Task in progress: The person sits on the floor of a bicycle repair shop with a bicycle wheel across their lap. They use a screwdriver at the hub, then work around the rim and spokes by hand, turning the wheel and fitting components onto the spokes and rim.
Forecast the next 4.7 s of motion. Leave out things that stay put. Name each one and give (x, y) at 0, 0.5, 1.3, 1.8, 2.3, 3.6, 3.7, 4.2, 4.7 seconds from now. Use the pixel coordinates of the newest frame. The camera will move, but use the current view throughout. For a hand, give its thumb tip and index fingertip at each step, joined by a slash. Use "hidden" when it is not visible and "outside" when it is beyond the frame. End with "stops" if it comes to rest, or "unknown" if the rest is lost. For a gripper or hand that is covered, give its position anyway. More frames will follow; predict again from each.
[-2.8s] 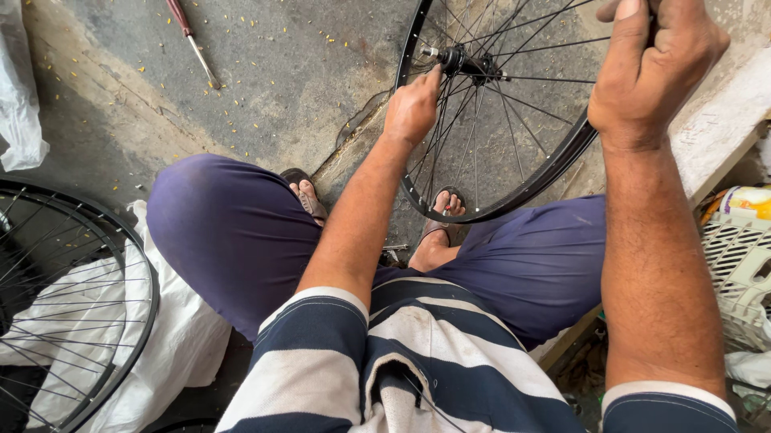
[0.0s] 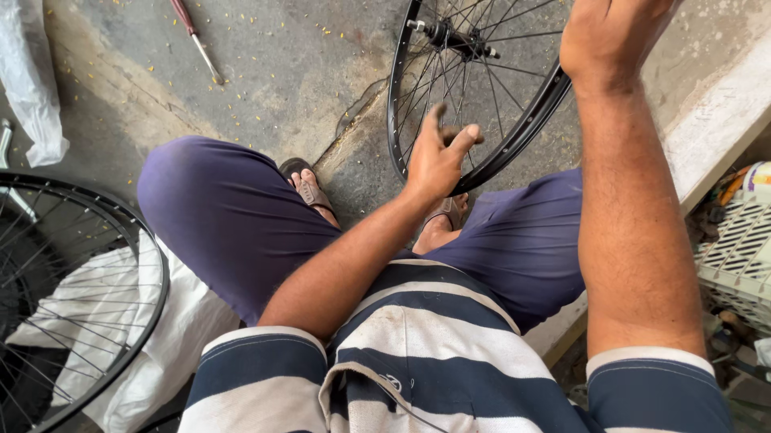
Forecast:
black spoked bicycle wheel: hidden (478, 53) (481, 61) (471, 60) (476, 62) (465, 57) (467, 52) (469, 60) (463, 57)
left hand: (478, 129)/(457, 109) (496, 136)/(497, 136) (510, 132)/(508, 136) (502, 130)/(501, 120) (503, 136)/(500, 117) (497, 129)/(492, 109) (496, 131)/(491, 109) (505, 133)/(496, 115) (507, 130)/(499, 113)

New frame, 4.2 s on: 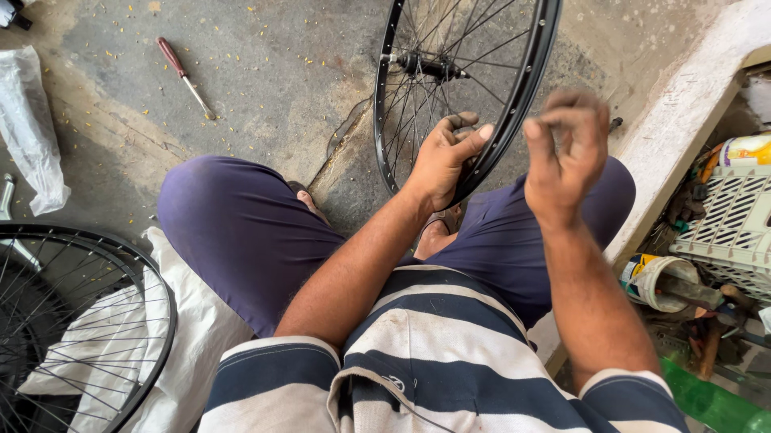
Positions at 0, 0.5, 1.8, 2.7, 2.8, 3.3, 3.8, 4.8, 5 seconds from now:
left hand: (485, 130)/(476, 116) (487, 127)/(477, 114) (483, 142)/(484, 140) (492, 138)/(492, 139) (494, 140)/(493, 141) (496, 140)/(497, 140) (494, 144)/(498, 134) (493, 139)/(495, 130) (489, 141)/(491, 129)
right hand: (530, 117)/(539, 124) (490, 68)/(506, 74) (540, 57)/(546, 65) (497, 165)/(504, 157) (497, 167)/(503, 159) (499, 170)/(504, 165) (501, 164)/(508, 155) (504, 153)/(516, 149) (549, 75)/(558, 66)

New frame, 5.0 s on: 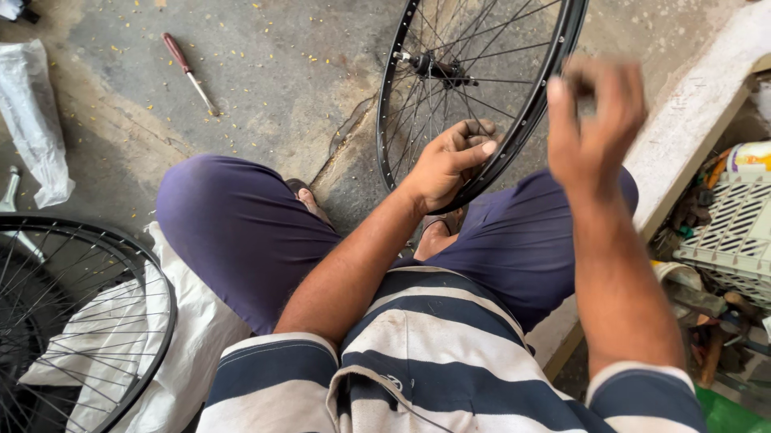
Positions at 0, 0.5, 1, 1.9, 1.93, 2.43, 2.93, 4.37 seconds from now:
black spoked bicycle wheel: (453, 72) (443, 68) (455, 63) (476, 54) (478, 54) (479, 53) (470, 53) outside
left hand: (491, 145)/(494, 132) (496, 140)/(494, 131) (517, 125)/(502, 115) (555, 127)/(562, 123) (553, 127)/(562, 122) (544, 121)/(550, 111) (530, 109)/(535, 106) outside
right hand: (552, 81)/(562, 71) (512, 26)/outside unknown

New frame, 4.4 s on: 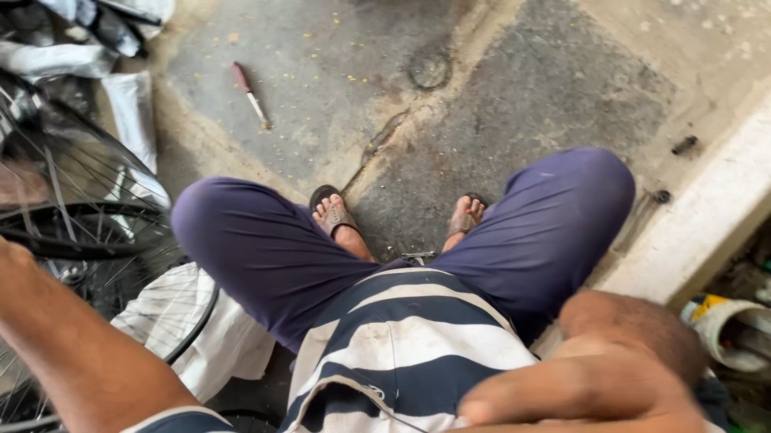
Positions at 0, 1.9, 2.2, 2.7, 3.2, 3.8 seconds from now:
black spoked bicycle wheel: (54, 162) (103, 169) (103, 169) hidden hidden hidden
silver spoked wheel with drum hub: hidden outside outside (410, 32) (393, 59) (413, 63)
left hand: outside outside (393, 10)/(388, 8) (410, 95)/(402, 88) (303, 89)/(290, 81) (346, 88)/(331, 79)
right hand: (475, 430)/(499, 420) (615, 238)/(629, 233) (600, 137)/(614, 130) (602, 98)/(618, 91) (601, 261)/(609, 259) (462, 291)/(473, 260)

